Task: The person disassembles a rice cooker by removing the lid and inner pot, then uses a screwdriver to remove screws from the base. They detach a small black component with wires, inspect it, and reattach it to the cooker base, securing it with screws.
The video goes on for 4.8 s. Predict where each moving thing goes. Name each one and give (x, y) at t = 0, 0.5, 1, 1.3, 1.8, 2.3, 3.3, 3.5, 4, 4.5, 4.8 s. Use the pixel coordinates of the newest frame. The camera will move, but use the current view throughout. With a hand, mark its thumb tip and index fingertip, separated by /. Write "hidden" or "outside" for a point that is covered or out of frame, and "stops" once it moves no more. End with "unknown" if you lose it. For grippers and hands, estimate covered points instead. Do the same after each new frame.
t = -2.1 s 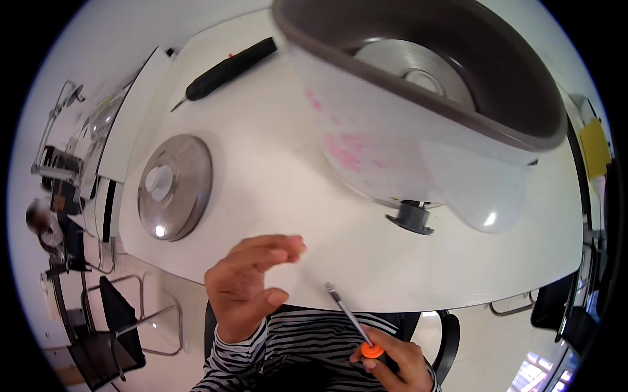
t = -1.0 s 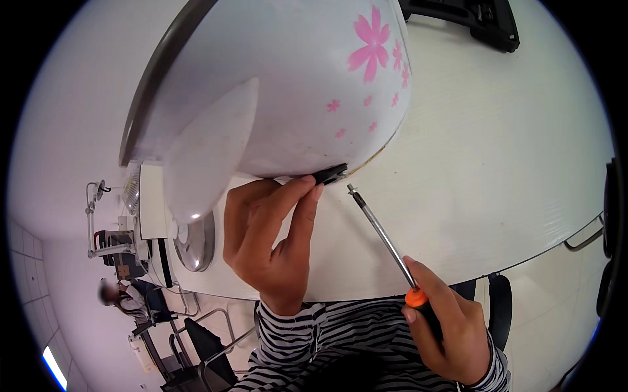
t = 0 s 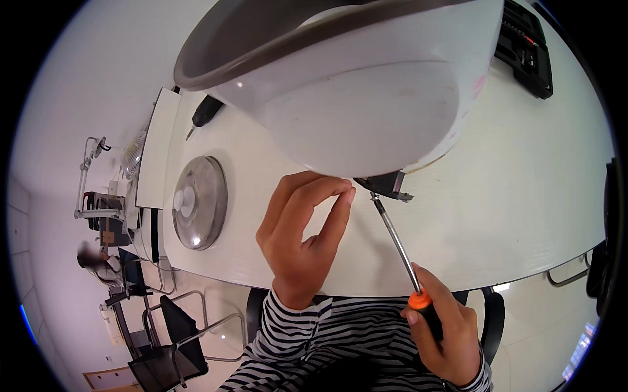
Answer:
orange and dark green screwdriver: (416, 291) (403, 297) (405, 297) (415, 304) (433, 304) (432, 306) (439, 285) (431, 287) (451, 286) (448, 291) (456, 284)
small black power socket: (383, 184) (389, 185) (374, 174) (383, 176) (404, 186) (405, 176) hidden hidden hidden hidden hidden
small silver screw: (373, 195) (376, 207) (379, 217) (381, 223) (405, 220) (406, 222) (403, 187) (384, 189) (345, 192) (311, 196) (293, 198)
small silver screw: (408, 197) (408, 199) (411, 195) (408, 195) (416, 191) (415, 174) hidden hidden hidden hidden hidden
left hand: (346, 191)/(341, 182) (330, 171)/(324, 145) (376, 174)/(379, 149) (363, 171)/(378, 164) (376, 181)/(386, 175) (375, 178)/(381, 165) (383, 193)/(383, 182) (377, 203)/(382, 193) (353, 197)/(353, 192) (305, 211)/(301, 199) (368, 202)/(325, 164)
right hand: (417, 311)/(423, 268) (409, 317)/(414, 277) (408, 317)/(416, 279) (419, 325)/(427, 290) (435, 325)/(441, 289) (432, 330)/(439, 293) (436, 308)/(446, 265) (439, 311)/(445, 269) (456, 308)/(463, 268) (453, 311)/(461, 270) (462, 320)/(475, 270)

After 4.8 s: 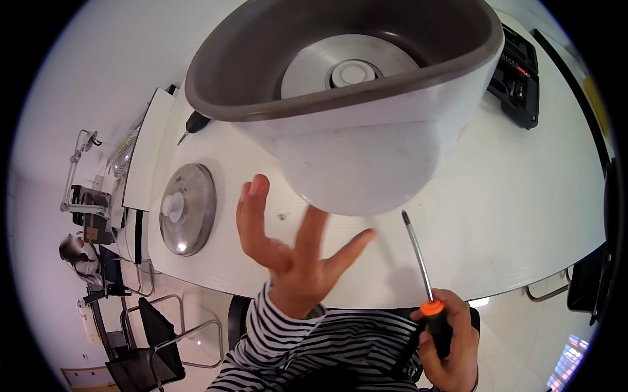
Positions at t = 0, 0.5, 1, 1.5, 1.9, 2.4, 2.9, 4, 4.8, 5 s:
orange and dark green screwdriver: (430, 299) (431, 294) (425, 292) (422, 294) (421, 293) (422, 292) (421, 292) (430, 275) (442, 264) (444, 263)
white rice cooker with pink flowers: (348, 98) (354, 104) (353, 106) (348, 107) (349, 108) (351, 107) (351, 108) (348, 83) (342, 75) (340, 73)
left hand: (351, 222)/(315, 188) (385, 186)/(272, 183) (372, 171)/(296, 135) (369, 192)/(297, 135) (373, 193)/(303, 139) (365, 193)/(312, 139) (372, 195)/(312, 134) (375, 176)/(360, 115) (367, 147)/(362, 117) (363, 147)/(364, 121)
right hand: (435, 331)/(447, 287) (438, 330)/(447, 284) (434, 325)/(442, 281) (429, 329)/(438, 282) (423, 325)/(435, 278) (428, 328)/(437, 282) (428, 327)/(437, 281) (435, 302)/(440, 262) (458, 294)/(459, 275) (450, 302)/(472, 272)

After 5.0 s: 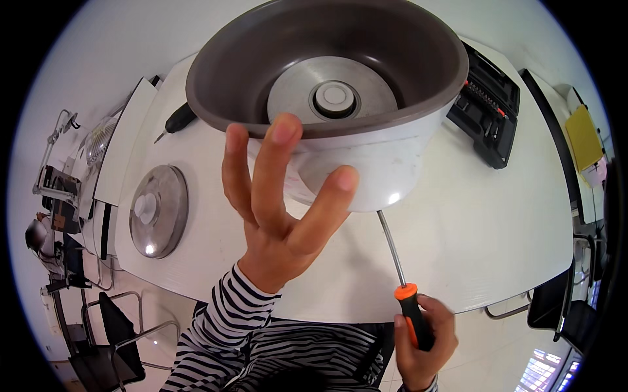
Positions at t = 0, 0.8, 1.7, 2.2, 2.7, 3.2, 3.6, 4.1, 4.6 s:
orange and dark green screwdriver: (403, 285) (410, 273) (415, 262) (423, 256) (421, 254) (428, 246) (426, 247) (427, 244) (415, 249)
white rice cooker with pink flowers: (332, 108) (321, 98) (309, 92) (308, 91) (308, 90) (302, 87) (306, 86) stops
small black power socket: hidden (332, 196) (330, 184) (340, 179) (343, 176) (343, 173) (347, 171) (344, 168) (327, 176)
left hand: (342, 182)/(353, 172) (352, 178)/(351, 168) (355, 166)/(350, 143) (360, 162)/(346, 141) (354, 160)/(348, 140) (347, 149)/(343, 136) (347, 150)/(353, 128) (342, 150)/(352, 125) (334, 170)/(341, 131)
right hand: (408, 320)/(429, 295) (425, 326)/(436, 289) (417, 302)/(428, 291) (420, 302)/(443, 283) (423, 300)/(448, 271) (445, 290)/(450, 261) (434, 292)/(447, 275) (437, 286)/(449, 276) (419, 304)/(443, 267)

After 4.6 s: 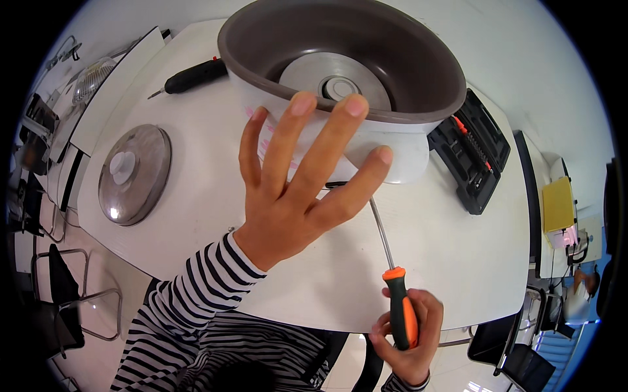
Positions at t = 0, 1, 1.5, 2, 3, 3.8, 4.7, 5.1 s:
orange and dark green screwdriver: (392, 269) (404, 259) (396, 261) (404, 272) (328, 333) (304, 332) (325, 331) (350, 301)
white rice cooker with pink flowers: (339, 96) (350, 99) (355, 104) (345, 97) (322, 91) (322, 91) (322, 91) (334, 88)
small black power socket: (336, 185) (353, 177) (356, 180) (349, 178) (343, 177) stops
small silver screw: (233, 229) hidden hidden hidden hidden (247, 258) (304, 253) (335, 211)
left hand: (339, 180)/(379, 154) (342, 168)/(386, 118) (345, 176)/(386, 117) (343, 171)/(376, 117) (234, 234)/(235, 227) (241, 258)/(258, 251) (262, 281)/(269, 238) (308, 99)/(293, 81)
right hand: (387, 320)/(416, 290) (403, 290)/(418, 281) (423, 293)/(403, 279) (427, 316)/(415, 294) (327, 355)/(338, 337) (300, 352)/(315, 336) (316, 355)/(329, 336) (350, 337)/(370, 314)

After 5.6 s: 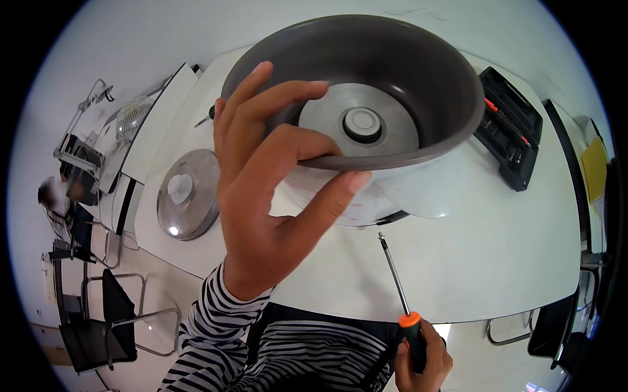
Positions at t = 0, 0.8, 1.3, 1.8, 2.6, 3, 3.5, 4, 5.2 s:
orange and dark green screwdriver: (407, 314) (412, 308) (411, 312) (401, 315) (402, 311) (409, 308) (410, 304) (406, 307) (417, 297)
white rice cooker with pink flowers: (358, 125) (360, 127) (351, 115) stops
small silver screw: (381, 235) (394, 228) (392, 227) (386, 227) (385, 223) (388, 224) (395, 221) (398, 219) (407, 207)
left hand: (332, 170)/(325, 154) (324, 187)/(305, 137) (339, 204)/(291, 127) (392, 325)/(411, 322) (401, 335)/(418, 322) (404, 345)/(425, 322) (404, 339)/(426, 322) (396, 344)/(416, 322) (401, 331)/(416, 321)
right hand: (408, 344)/(426, 319) (406, 337)/(426, 314) (433, 335)/(402, 323) (422, 334)/(380, 331) (381, 374)/(430, 351) (439, 369)/(411, 338) (441, 361)/(407, 332) (420, 367)/(394, 341) (421, 378)/(426, 335)

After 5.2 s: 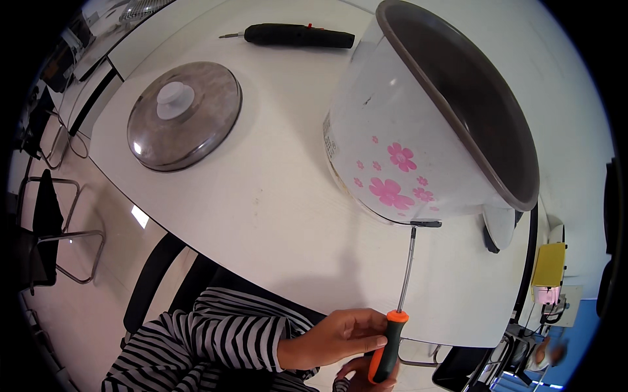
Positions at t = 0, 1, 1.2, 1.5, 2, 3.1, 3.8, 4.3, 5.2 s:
orange and dark green screwdriver: (398, 311) (396, 309) (397, 308) (402, 308) (402, 303) (399, 296) (399, 293) (408, 291) (401, 288)
small silver screw: (414, 226) (415, 225) (416, 224) (415, 223) (415, 218) (413, 211) (413, 208) (414, 205) (408, 200)
left hand: (383, 340)/(393, 332) (390, 340)/(401, 325) (384, 341)/(401, 326) (397, 340)/(403, 328) (392, 337)/(401, 327) (391, 327)/(403, 317) (386, 328)/(399, 313) (390, 326)/(404, 314) (396, 322)/(407, 310)
right hand: (392, 385)/(391, 346) (396, 369)/(376, 343) (388, 366)/(353, 349) (366, 365)/(404, 347) (376, 372)/(407, 343) (401, 360)/(365, 338) (405, 357)/(379, 326) (421, 351)/(388, 325) (375, 346)/(407, 338)

